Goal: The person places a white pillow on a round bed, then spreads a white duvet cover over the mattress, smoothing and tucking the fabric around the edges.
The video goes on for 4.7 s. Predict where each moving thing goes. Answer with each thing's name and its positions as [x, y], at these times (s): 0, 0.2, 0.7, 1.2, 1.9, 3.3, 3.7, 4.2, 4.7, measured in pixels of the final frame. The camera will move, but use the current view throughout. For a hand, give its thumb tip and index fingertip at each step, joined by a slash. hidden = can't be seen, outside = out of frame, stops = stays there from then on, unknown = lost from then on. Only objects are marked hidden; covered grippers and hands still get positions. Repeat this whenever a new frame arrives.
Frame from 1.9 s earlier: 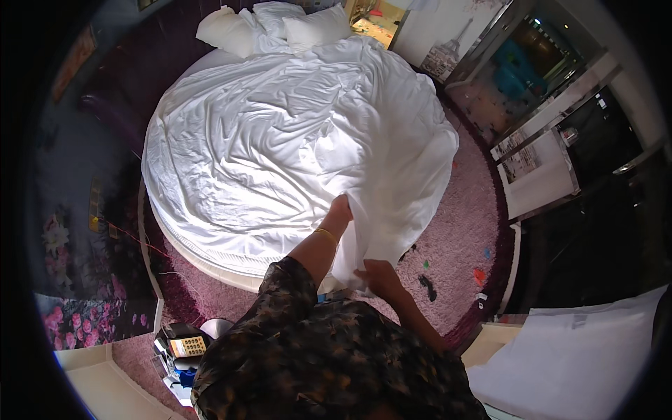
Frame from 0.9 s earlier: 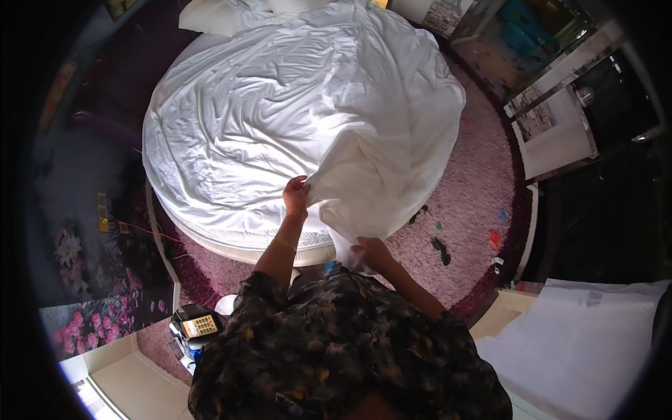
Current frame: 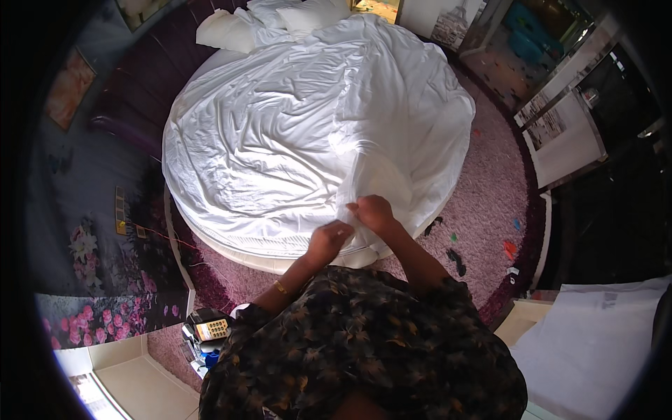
white duvet cover: [338, 136] [338, 142] [343, 130] [351, 134] [339, 122] [303, 145] [313, 140] [320, 133] [295, 152]
left hand: [345, 231]/[348, 229] [348, 209]/[349, 202] [370, 191]/[364, 171] [367, 200]/[371, 182] [371, 192]/[366, 184] [357, 244]/[360, 240] [342, 225]/[346, 225] [345, 186]/[353, 184] [194, 200]/[199, 195]
right hand: [350, 207]/[361, 210] [340, 239]/[352, 236] [340, 259]/[352, 255] [340, 265]/[352, 262] [332, 263]/[341, 257] [356, 205]/[360, 214] [351, 226]/[351, 230] [350, 238]/[360, 245] [327, 228]/[330, 231]

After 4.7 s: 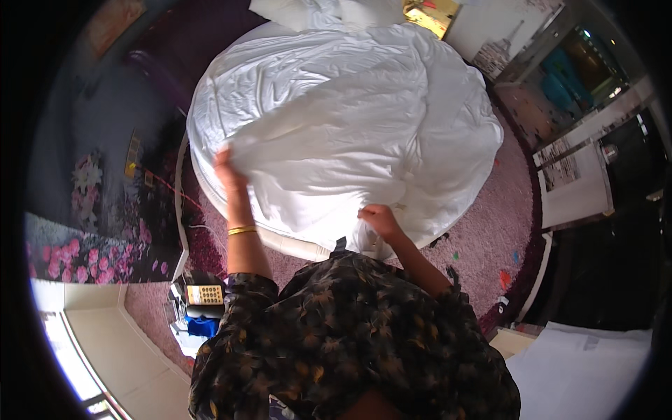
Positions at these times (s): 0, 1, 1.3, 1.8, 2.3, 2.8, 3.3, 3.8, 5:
white duvet cover: [346, 131] [337, 138] [338, 137] [321, 130] [324, 134] [345, 133] [363, 133] [354, 121] [341, 132]
left hand: [228, 153]/[235, 150] [308, 189]/[314, 187] [241, 161]/[246, 159] [298, 202]/[298, 193] [308, 215]/[313, 220] [299, 178]/[299, 177] [343, 209]/[344, 203] [326, 204]/[326, 199] [352, 223]/[351, 217]
right hand: [359, 212]/[360, 216] [359, 232]/[372, 235] [348, 237]/[357, 239] [326, 201]/[331, 209] [315, 228]/[324, 229] [353, 215]/[352, 216] [351, 217]/[358, 207] [402, 199]/[401, 193] [350, 212]/[352, 200]

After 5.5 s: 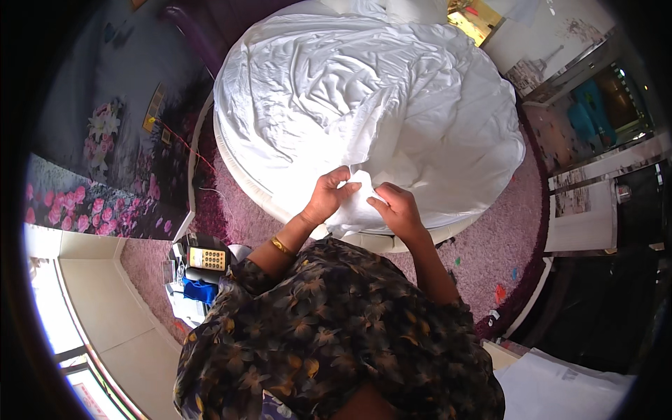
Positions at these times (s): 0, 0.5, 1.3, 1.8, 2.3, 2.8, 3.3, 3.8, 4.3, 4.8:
white duvet cover: [373, 113] [356, 108] [350, 111] [363, 108] [372, 108] [385, 115] [401, 109] [358, 87] [325, 89] [327, 99]
left hand: [357, 186]/[362, 178] [355, 188]/[355, 186] [355, 192]/[348, 185] [360, 197]/[356, 187] [359, 211]/[360, 196] [417, 259]/[418, 252] [382, 258]/[388, 248] [302, 172]/[302, 155] [252, 164]/[254, 159] [252, 176]/[254, 170]
right hand: [372, 198]/[379, 194] [359, 181]/[364, 165] [386, 164]/[391, 161] [394, 166]/[400, 163] [408, 156]/[411, 155] [483, 195]/[483, 188] [365, 200]/[370, 192] [291, 158]/[293, 151] [276, 139]/[279, 133] [371, 162]/[366, 166]

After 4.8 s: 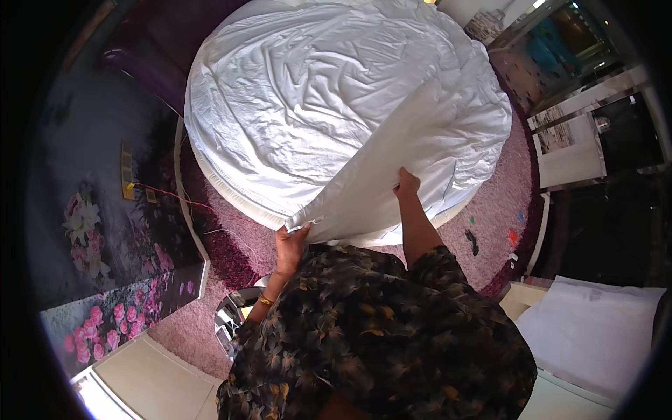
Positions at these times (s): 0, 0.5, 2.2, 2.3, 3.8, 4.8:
white duvet cover: [352, 115] [354, 110] [301, 71] [309, 73] [277, 112] [317, 111]
left hand: [308, 226]/[307, 219] [316, 230]/[316, 219] [223, 210]/[229, 196] [224, 212]/[231, 198] [174, 115]/[176, 117] [155, 103]/[155, 102]
right hand: [403, 167]/[400, 172] [398, 130]/[394, 132] [307, 153]/[311, 151] [311, 157]/[316, 153] [281, 202]/[281, 206] [311, 234]/[313, 234]

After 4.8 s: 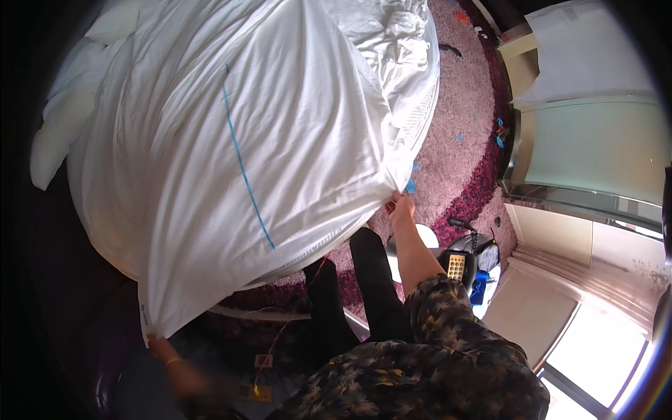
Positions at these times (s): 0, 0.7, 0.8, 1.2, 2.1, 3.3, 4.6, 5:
white duvet cover: [252, 110] [258, 108] [260, 106] [265, 108] [271, 112] [267, 65] [268, 42] [274, 27]
left hand: [153, 335]/[151, 334] [315, 228]/[305, 200] [315, 230]/[305, 201] [305, 229]/[305, 208] [317, 228]/[315, 221] [328, 219]/[333, 215] [413, 160]/[405, 159] [425, 169]/[421, 167]
right hand: [395, 193]/[395, 190] [391, 149]/[394, 149] [404, 153]/[408, 154] [444, 169]/[443, 165] [448, 164]/[446, 164] [448, 164]/[446, 159] [405, 130]/[404, 132] [400, 119]/[400, 123]

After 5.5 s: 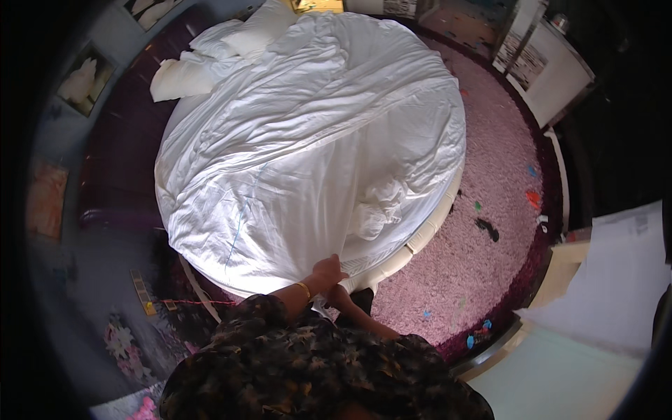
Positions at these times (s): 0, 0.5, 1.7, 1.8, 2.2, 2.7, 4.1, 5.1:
white duvet cover: [304, 147] [292, 147] [349, 153] [341, 157] [355, 130] [375, 96] [393, 46] [396, 24]
left hand: [340, 269]/[335, 264] [338, 279]/[335, 276] [370, 286]/[371, 287] [381, 281]/[381, 279] [402, 173]/[402, 175] [390, 132]/[393, 127] [412, 61]/[410, 61] [419, 21]/[419, 23]
right hand: [320, 292]/[322, 283] [351, 220]/[340, 233] [424, 252]/[426, 255] [424, 257]/[426, 260] [435, 204]/[435, 209] [444, 121]/[441, 130] [445, 42]/[439, 41] [430, 29]/[425, 29]

